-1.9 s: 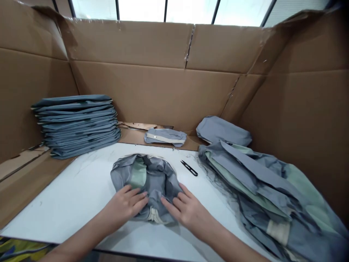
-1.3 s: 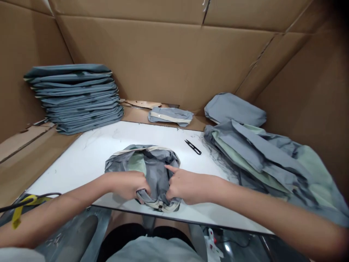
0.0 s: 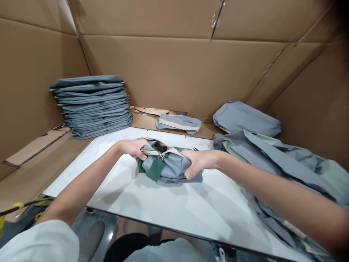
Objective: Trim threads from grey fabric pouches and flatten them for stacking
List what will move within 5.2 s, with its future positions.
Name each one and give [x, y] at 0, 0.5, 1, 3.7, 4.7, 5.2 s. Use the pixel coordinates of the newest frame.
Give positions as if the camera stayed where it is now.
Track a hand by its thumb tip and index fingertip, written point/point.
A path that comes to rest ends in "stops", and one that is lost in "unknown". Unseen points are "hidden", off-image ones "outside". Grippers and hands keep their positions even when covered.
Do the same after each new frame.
grey zippered pouch with green trim: [168, 163] [172, 173] [174, 174] [158, 165] [172, 176] [177, 176]
left hand: [147, 165]/[149, 161] [155, 165]/[151, 162] [158, 162]/[158, 157] [138, 191]/[144, 186] [133, 155]/[134, 152] [169, 172]/[169, 154]
right hand: [185, 183]/[171, 175] [191, 189]/[166, 182] [188, 178]/[165, 182] [187, 175]/[187, 172] [177, 174]/[170, 166] [168, 180]/[154, 172]

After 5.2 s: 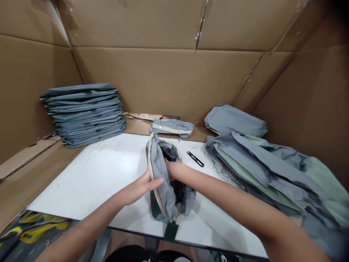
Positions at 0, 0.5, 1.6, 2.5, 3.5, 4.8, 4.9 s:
grey zippered pouch with green trim: [169, 180] [165, 176] [139, 161] [143, 172] [141, 169] [150, 158] [154, 162]
left hand: [159, 177]/[159, 159] [141, 198]/[151, 203] [138, 166]/[141, 172] [113, 164]/[109, 148] [107, 171]/[109, 180] [111, 158]/[116, 172] [110, 159]/[116, 176]
right hand: [161, 185]/[147, 177] [209, 174]/[202, 168] [159, 174]/[155, 173] [158, 159]/[161, 165] [140, 149]/[145, 162] [164, 151]/[162, 154] [154, 145]/[156, 146]

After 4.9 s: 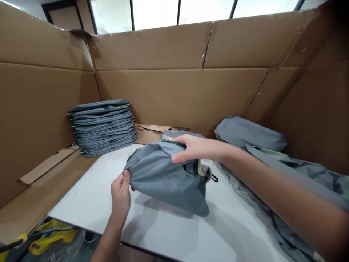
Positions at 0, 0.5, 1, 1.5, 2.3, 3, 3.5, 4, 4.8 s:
grey zippered pouch with green trim: [168, 175] [163, 169] [176, 179] [175, 174] [172, 193] [187, 209] [182, 204] [180, 201] [182, 200]
left hand: [127, 170]/[131, 187] [135, 184]/[139, 203] [139, 179]/[140, 190] [142, 176]/[143, 188] [141, 185]/[142, 195] [133, 183]/[142, 169] [141, 181]/[147, 177] [142, 183]/[145, 191] [145, 187]/[148, 191]
right hand: [171, 159]/[170, 159] [170, 146]/[168, 145] [180, 190]/[188, 188] [176, 175]/[178, 176] [183, 185]/[161, 167] [177, 168]/[182, 173] [182, 164]/[191, 173] [184, 160]/[186, 169] [171, 157]/[175, 164]

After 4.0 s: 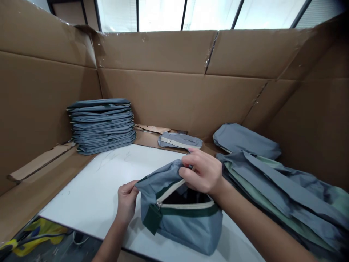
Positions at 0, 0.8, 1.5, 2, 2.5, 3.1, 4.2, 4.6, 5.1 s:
grey zippered pouch with green trim: [180, 205] [181, 204] [175, 191] [165, 179] [173, 182] [166, 180] [173, 178] [168, 177] [168, 167]
left hand: [141, 185]/[143, 192] [143, 189]/[146, 193] [141, 182]/[143, 179] [134, 180]/[136, 176] [119, 175]/[108, 175] [145, 201]/[150, 193] [140, 185]/[147, 186] [138, 185]/[144, 186] [140, 163]/[141, 164]
right hand: [187, 164]/[188, 173] [174, 160]/[177, 167] [186, 161]/[184, 146] [199, 180]/[203, 185] [188, 149]/[186, 154] [171, 199]/[175, 188] unknown

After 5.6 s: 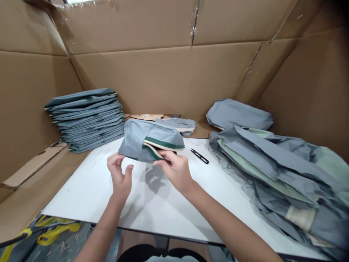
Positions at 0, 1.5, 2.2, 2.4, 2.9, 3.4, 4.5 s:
grey zippered pouch with green trim: [152, 141] [154, 155] [162, 162] [162, 159] [160, 159] [169, 158] [160, 156]
left hand: [131, 165]/[120, 156] [124, 161]/[127, 164] [157, 183]/[162, 168] [160, 178]/[169, 170] [155, 173]/[157, 169] [158, 172]/[162, 164] [157, 179]/[163, 176]
right hand: [155, 159]/[155, 155] [166, 184]/[168, 182] [176, 176]/[168, 169] [175, 171]/[168, 168] [174, 168]/[166, 166] [174, 175]/[168, 161] [172, 175]/[168, 166]

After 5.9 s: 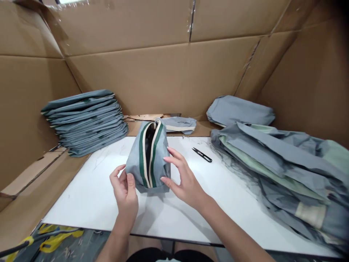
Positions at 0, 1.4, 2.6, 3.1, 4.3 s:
grey zippered pouch with green trim: [148, 155] [149, 139] [170, 142] [172, 144] [168, 145]
left hand: [130, 175]/[124, 166] [138, 152]/[140, 147] [171, 152]/[174, 150] [173, 161]/[175, 160] [173, 163]/[170, 161]
right hand: [166, 180]/[164, 159] [173, 143]/[173, 140] [197, 156]/[193, 157] [198, 157]/[195, 161] [192, 163]/[184, 160]

